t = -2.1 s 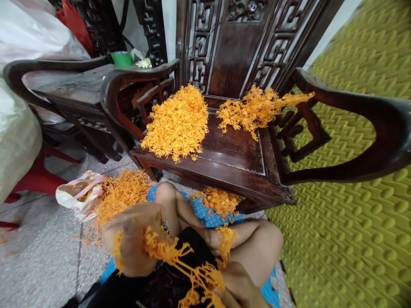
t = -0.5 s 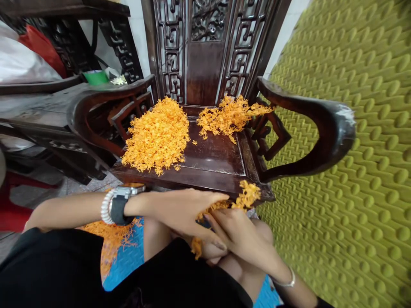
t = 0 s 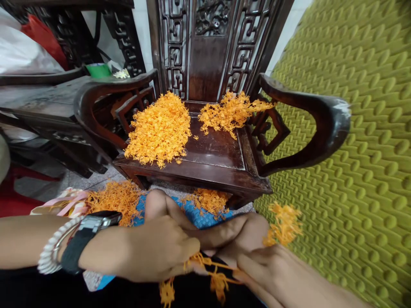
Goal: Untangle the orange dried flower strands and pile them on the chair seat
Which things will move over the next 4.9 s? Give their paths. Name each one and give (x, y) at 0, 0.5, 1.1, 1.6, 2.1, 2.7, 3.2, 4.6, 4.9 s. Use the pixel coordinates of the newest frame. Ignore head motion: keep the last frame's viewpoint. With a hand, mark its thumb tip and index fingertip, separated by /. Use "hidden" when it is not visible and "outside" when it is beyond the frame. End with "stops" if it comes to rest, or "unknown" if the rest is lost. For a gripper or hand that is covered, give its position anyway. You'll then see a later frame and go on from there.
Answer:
branched orange flower sprig: (228, 269) (282, 213) (251, 187) (256, 186) (254, 194) (251, 196) (235, 191) (224, 210) (222, 228)
left hand: (203, 274)/(192, 277) (145, 141)/(136, 151) (172, 115)/(159, 105) (171, 99)/(163, 103) (172, 105)/(158, 101) (194, 127)/(197, 130) (203, 114)/(201, 112) (213, 268)/(213, 212) (170, 230)/(170, 236)
right hand: (244, 261)/(259, 274) (296, 226)/(289, 231) (262, 184)/(258, 205) (264, 188)/(262, 206) (260, 195)/(259, 212) (254, 197)/(254, 216) (234, 186)/(237, 204) (224, 211)/(234, 234) (231, 228)/(241, 259)

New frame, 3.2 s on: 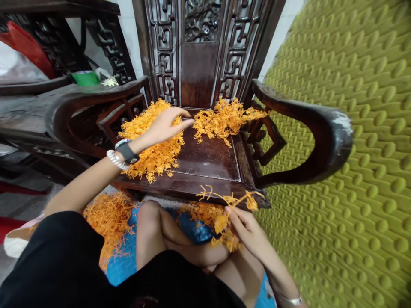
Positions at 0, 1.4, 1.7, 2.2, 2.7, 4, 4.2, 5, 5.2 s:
branched orange flower sprig: (228, 211) (213, 244) (208, 274) (208, 244) (195, 265) (208, 254) (225, 226) (226, 208) (223, 213)
left hand: (191, 125)/(190, 122) outside/(199, 251) (139, 290)/(142, 291) (191, 302)/(188, 223) (48, 261)/(87, 275) (161, 190)/(159, 200) (126, 122)/(133, 126) (211, 236)/(214, 229) (202, 228)/(199, 234)
right hand: (227, 207)/(230, 226) (213, 245)/(226, 272) (220, 270)/outside (214, 243)/(228, 270) (202, 271)/(222, 296) (214, 254)/(228, 275) (222, 232)/(228, 252) (229, 199)/(219, 200) (237, 202)/(224, 198)

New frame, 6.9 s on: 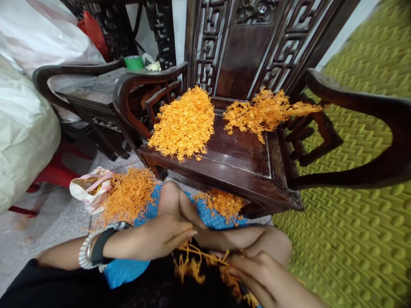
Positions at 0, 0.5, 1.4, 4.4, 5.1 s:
branched orange flower sprig: (209, 259) (246, 245) (245, 228) (258, 231) (247, 198)
left hand: (198, 239)/(185, 253) (161, 123)/(154, 137) (184, 99)/(187, 95) (175, 117)/(177, 116) (237, 190)/(249, 180)
right hand: (228, 268)/(229, 286) (264, 238)/(255, 243) (247, 215)/(243, 224) (286, 243)/(272, 239) (260, 198)/(260, 206)

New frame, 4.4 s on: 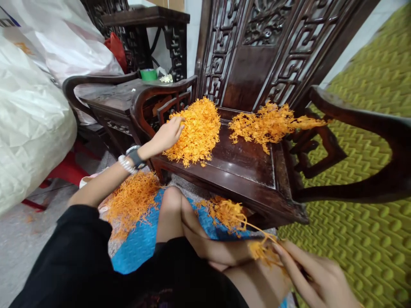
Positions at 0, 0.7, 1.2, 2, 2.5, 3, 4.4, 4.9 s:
branched orange flower sprig: (260, 238) (249, 204) (310, 258) (255, 203) (235, 241) hidden (255, 220) (231, 225)
left hand: (184, 125)/(186, 124) (240, 195)/(252, 188) (178, 184)/(164, 196) (207, 110)/(198, 93) (223, 229)/(222, 244) (185, 168)/(180, 182) (229, 227)/(244, 240) (229, 231)/(235, 242)
right hand: (287, 251)/(274, 247) (262, 205)/(262, 214) (339, 269)/(311, 261) (259, 192)/(256, 202) (247, 239)/(233, 238) unknown

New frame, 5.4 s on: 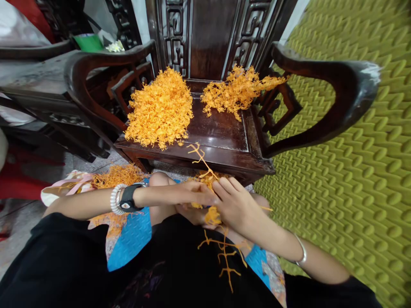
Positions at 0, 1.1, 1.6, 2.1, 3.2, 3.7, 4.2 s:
branched orange flower sprig: (213, 197) (222, 251) (229, 235) (282, 185) (237, 173) (212, 236) (233, 201)
left hand: (216, 200)/(212, 205) (195, 248)/(171, 260) (167, 221)/(164, 229) unknown
right hand: (214, 191)/(206, 192) (243, 249)/(256, 263) (260, 239)/(271, 254) (293, 192)/(297, 204) (249, 174)/(255, 188) unknown

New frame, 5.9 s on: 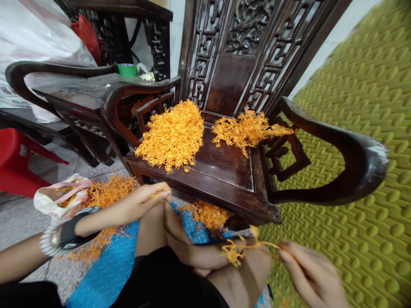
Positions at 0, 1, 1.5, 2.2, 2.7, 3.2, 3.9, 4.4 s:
branched orange flower sprig: (257, 246) (204, 231) (197, 262) (243, 230) (227, 232) (197, 208) (86, 199) hidden
left hand: (169, 194)/(170, 200) (194, 234)/(192, 229) (167, 260)/(175, 267) (170, 155)/(171, 147) (175, 159)/(171, 142) (181, 227)/(187, 202) (99, 198)/(95, 201) (111, 211)/(105, 207)
right hand: (285, 254)/(279, 262) (213, 219)/(217, 235) (226, 265)/(232, 274) (250, 235)/(250, 244) (230, 229)/(231, 244) (199, 208)/(194, 215) (199, 221)/(199, 222) (207, 213)/(210, 209)

